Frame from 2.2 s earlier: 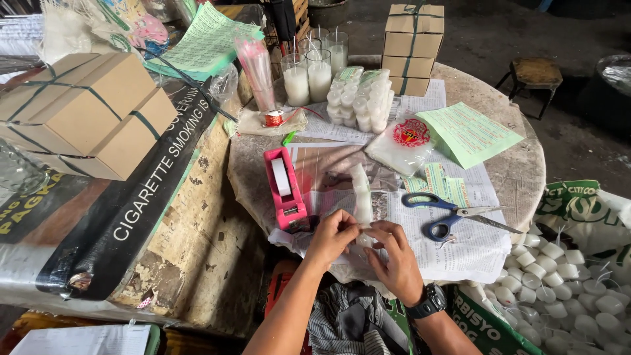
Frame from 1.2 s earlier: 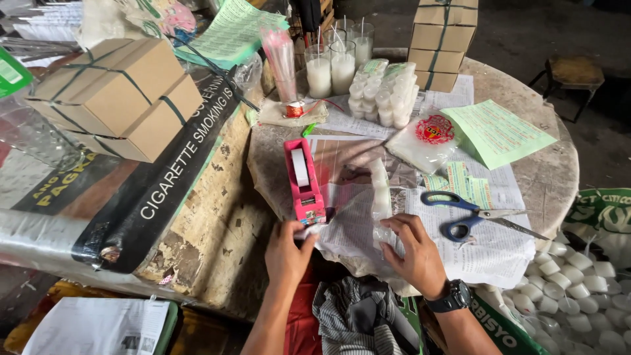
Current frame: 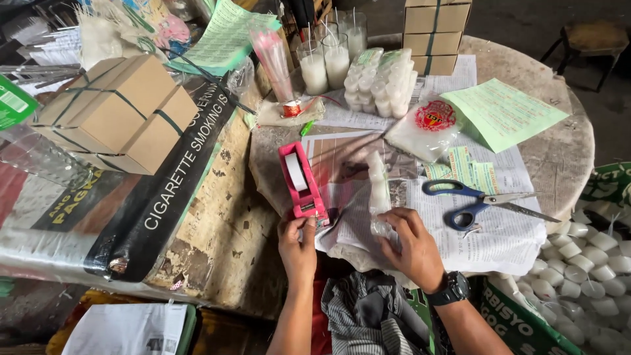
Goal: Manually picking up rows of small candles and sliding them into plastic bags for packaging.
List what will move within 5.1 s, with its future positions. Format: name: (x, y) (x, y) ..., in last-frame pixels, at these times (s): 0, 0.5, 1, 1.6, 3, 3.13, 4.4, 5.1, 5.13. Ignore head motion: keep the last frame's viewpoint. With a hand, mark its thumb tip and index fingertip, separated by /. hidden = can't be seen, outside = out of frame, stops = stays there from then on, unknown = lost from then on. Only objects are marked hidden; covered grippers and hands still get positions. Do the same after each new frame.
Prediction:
left hand: (313, 220)/(310, 219) (301, 220)/(299, 219) (306, 232)/(307, 230) (369, 219)/(374, 221) (376, 216)/(369, 215) (378, 208)/(368, 211) (365, 187)/(358, 188) (378, 244)/(365, 218) (372, 246)/(361, 221)

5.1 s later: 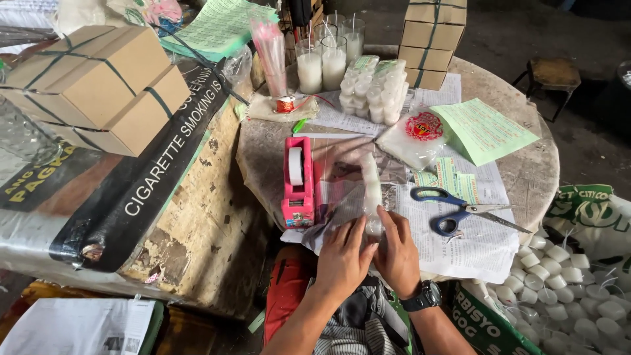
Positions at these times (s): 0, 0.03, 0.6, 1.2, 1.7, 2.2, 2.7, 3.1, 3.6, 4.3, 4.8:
clear plastic bag of small white candles: (372, 193) (371, 193) (372, 193) (373, 193) (362, 195) (357, 197) (365, 188) (368, 186) (368, 191) stops
pink tape dispenser: (298, 181) (298, 181) (299, 177) (295, 165) stops
left hand: (375, 243)/(364, 216) (370, 244)/(359, 219) (317, 213)/(279, 189) (297, 200)/(272, 182) (365, 233)/(344, 208) (348, 234)/(340, 210) (358, 230)/(353, 207) (362, 229)/(369, 209) (353, 226)/(351, 233) (353, 225)/(347, 225) (282, 176)/(270, 178)
right hand: (371, 239)/(380, 209) (372, 238)/(380, 209) (371, 236)/(381, 209) (372, 235)/(390, 205) (367, 243)/(373, 212) (366, 241)/(374, 211) (367, 233)/(365, 209) (371, 231)/(369, 209) (359, 234)/(357, 214) stops

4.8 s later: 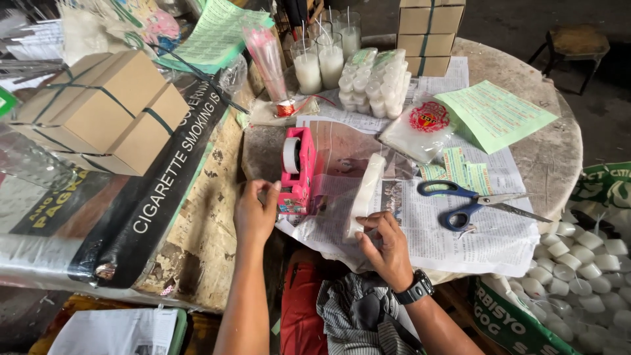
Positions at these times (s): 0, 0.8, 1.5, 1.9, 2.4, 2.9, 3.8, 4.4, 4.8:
clear plastic bag of small white candles: (366, 195) (364, 197) (362, 198) (365, 196) (373, 192) (379, 191) stops
left hand: (278, 183)/(268, 186) (266, 183)/(258, 168) (287, 202)/(287, 203) (272, 207)/(273, 210) (352, 234)/(361, 235) (358, 231)/(362, 227) (361, 228)/(360, 223) (363, 221)/(359, 220) (360, 220)/(354, 220)
right hand: (357, 234)/(357, 221) (356, 235)/(357, 222) (355, 234)/(357, 221) (357, 233)/(358, 222) (365, 235)/(362, 224) (367, 234)/(368, 228) (361, 235)/(365, 225) (364, 235)/(369, 230) (361, 238)/(365, 227)

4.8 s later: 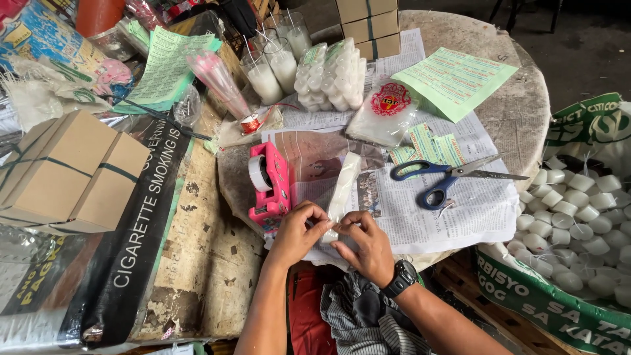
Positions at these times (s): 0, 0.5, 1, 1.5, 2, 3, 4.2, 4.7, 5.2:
clear plastic bag of small white candles: (342, 193) (339, 195) (343, 193) (342, 195) (339, 197) stops
left hand: (330, 223)/(325, 223) (329, 221)/(325, 220) (329, 218)/(322, 213) (314, 219)/(318, 206) (328, 239)/(326, 218) (322, 242)/(320, 228) (308, 251)/(312, 239) (321, 242)/(315, 231) (327, 237)/(311, 230)
right hand: (332, 241)/(334, 229) (332, 244)/(337, 238) (335, 241)/(334, 235) (333, 244)/(333, 226) (333, 247)/(331, 227) (333, 244)/(330, 229) (340, 239)/(338, 224) (345, 257)/(332, 234) (344, 256)/(328, 230)

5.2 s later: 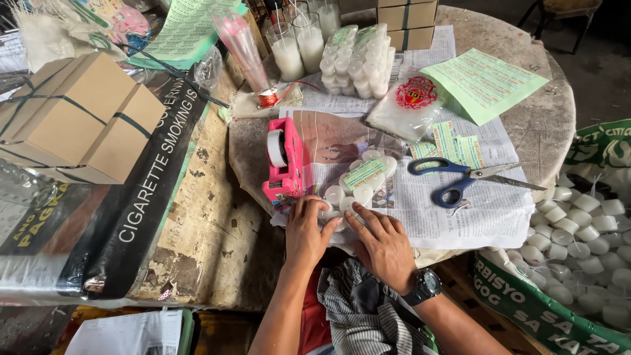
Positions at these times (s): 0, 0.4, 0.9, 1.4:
clear plastic bag of small white candles: (357, 185) (357, 186) (359, 186) (376, 200)
left hand: (341, 220)/(326, 211) (345, 227)/(327, 212) (335, 219)/(325, 212) (379, 249)/(353, 212)
right hand: (357, 241)/(345, 213) (354, 241)/(344, 212) (358, 244)/(345, 213) (398, 209)/(399, 188)

